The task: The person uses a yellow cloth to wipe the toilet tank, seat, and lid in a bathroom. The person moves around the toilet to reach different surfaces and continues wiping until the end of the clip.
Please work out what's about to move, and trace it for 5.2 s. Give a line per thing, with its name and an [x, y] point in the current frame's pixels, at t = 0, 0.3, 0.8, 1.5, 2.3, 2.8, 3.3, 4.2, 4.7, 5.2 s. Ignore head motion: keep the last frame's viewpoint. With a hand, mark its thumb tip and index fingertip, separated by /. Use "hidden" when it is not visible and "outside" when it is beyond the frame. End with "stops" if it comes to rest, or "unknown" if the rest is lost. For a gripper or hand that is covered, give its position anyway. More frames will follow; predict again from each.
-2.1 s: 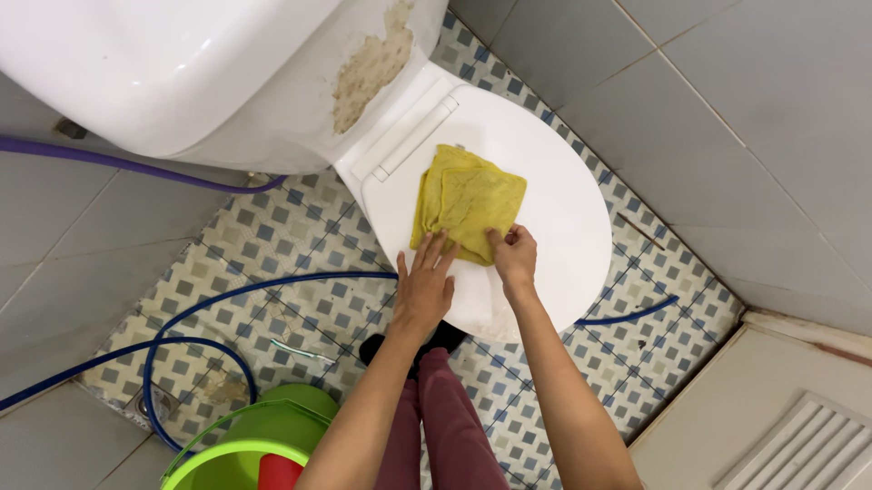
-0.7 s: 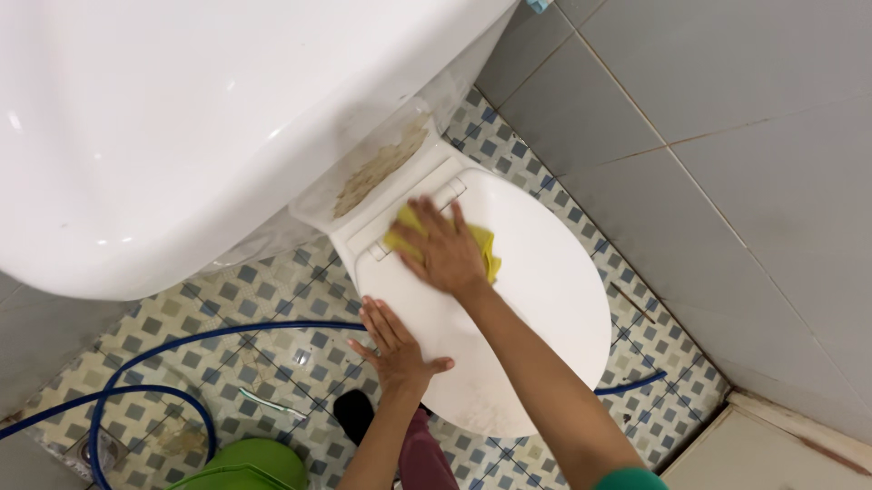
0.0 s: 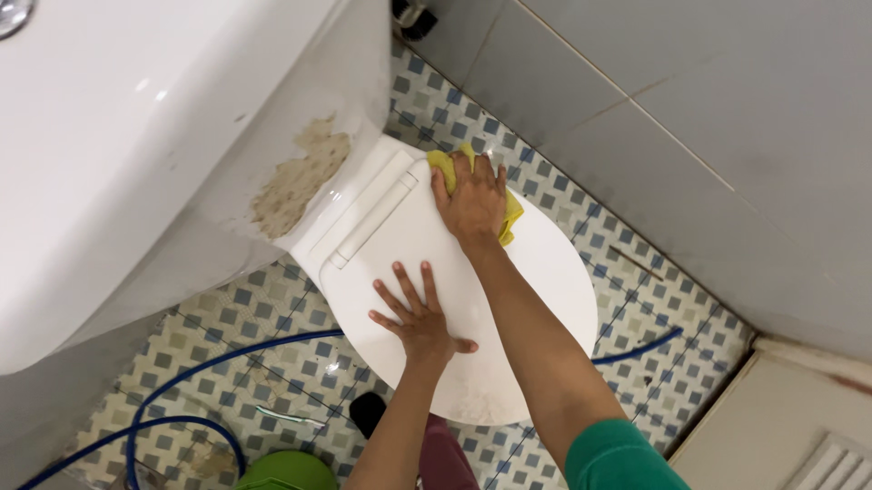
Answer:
yellow cloth: [476, 191] [507, 208] [597, 291] [591, 422] [462, 235] [572, 308] [569, 418] [398, 240] [486, 278] [546, 331]
left hand: [479, 349]/[420, 263] [480, 349]/[416, 264] [479, 350]/[418, 262] [478, 347]/[423, 261] [466, 362]/[405, 274] [466, 361]/[405, 273] [467, 368]/[406, 276] [397, 337]/[380, 283] [411, 341]/[380, 283] [410, 340]/[380, 283]
right hand: [436, 171]/[455, 152] [475, 185]/[495, 170] [579, 260]/[593, 262] [629, 397]/[601, 396] [434, 236]/[445, 207] [557, 291]/[577, 275] [587, 376]/[593, 379] [369, 246]/[383, 206] [463, 288]/[484, 259] [523, 332]/[550, 311]

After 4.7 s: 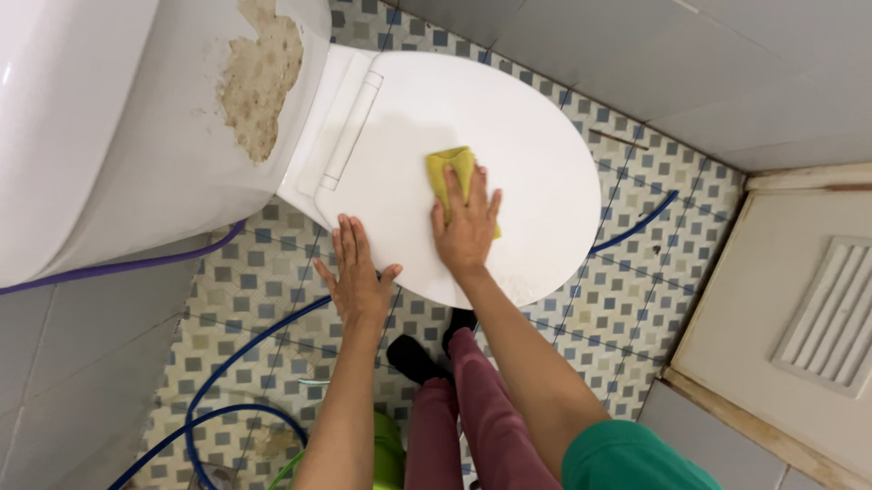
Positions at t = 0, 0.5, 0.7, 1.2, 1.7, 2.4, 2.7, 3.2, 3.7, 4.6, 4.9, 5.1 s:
yellow cloth: [458, 186] [532, 225] [555, 234] [608, 325] [404, 190] [361, 221] [402, 258] [457, 298] [506, 307] [708, 186] [611, 233] [495, 291]
left hand: [400, 268]/[352, 218] [399, 268]/[352, 218] [397, 268]/[349, 218] [393, 276]/[349, 230] [415, 285]/[371, 256] [447, 298]/[398, 283] [438, 324]/[396, 320] [442, 327]/[403, 317] [452, 323]/[416, 304] [459, 308]/[432, 278] [452, 297]/[435, 268] [450, 294]/[439, 261]
right hand: [437, 203]/[450, 167] [510, 233]/[531, 205] [532, 241]/[554, 215] [616, 290]/[627, 294] [392, 195]/[391, 151] [362, 263]/[347, 245] [412, 299]/[399, 286] [476, 340]/[457, 331] [516, 353]/[499, 342] [684, 210]/[647, 197] [605, 240]/[600, 224] [496, 309]/[487, 291]

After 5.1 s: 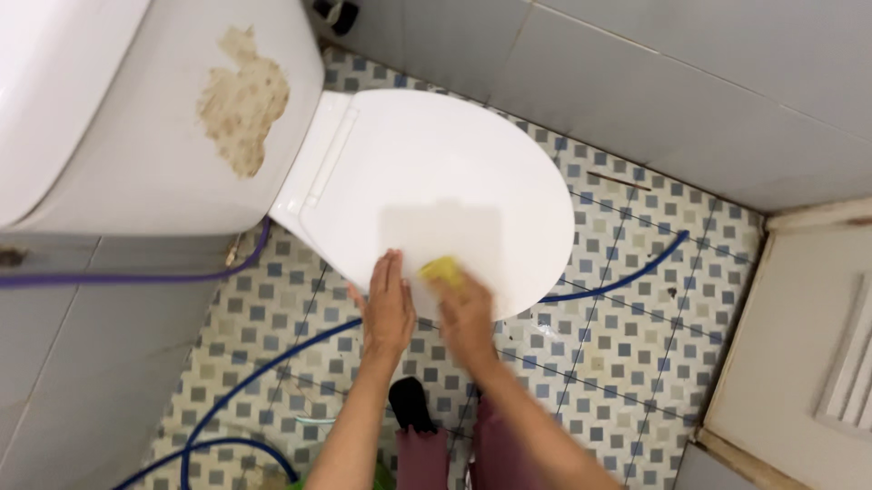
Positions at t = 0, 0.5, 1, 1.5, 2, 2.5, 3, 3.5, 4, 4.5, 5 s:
yellow cloth: [444, 278] [468, 313] [540, 288] [579, 192] [636, 242] [579, 188] [529, 127] [449, 102] [385, 103] [368, 86] [365, 90]
left hand: [404, 285]/[395, 253] [421, 281]/[402, 253] [498, 260]/[491, 224] [522, 242]/[515, 204] [498, 196]/[488, 163] [469, 179]/[391, 139] [465, 202]/[390, 144] [458, 199]/[388, 146] [452, 196]/[389, 150] [454, 193]/[389, 143] [458, 191]/[389, 135]
right hand: [447, 298]/[435, 276] [463, 328]/[444, 325] [556, 299]/[521, 307] [599, 213]/[565, 200] [661, 228]/[671, 218] [564, 185]/[580, 177] [505, 109]/[517, 102] [418, 84]/[429, 78] [343, 90]/[358, 87] [346, 71]/[359, 70] [340, 95]/[348, 86]

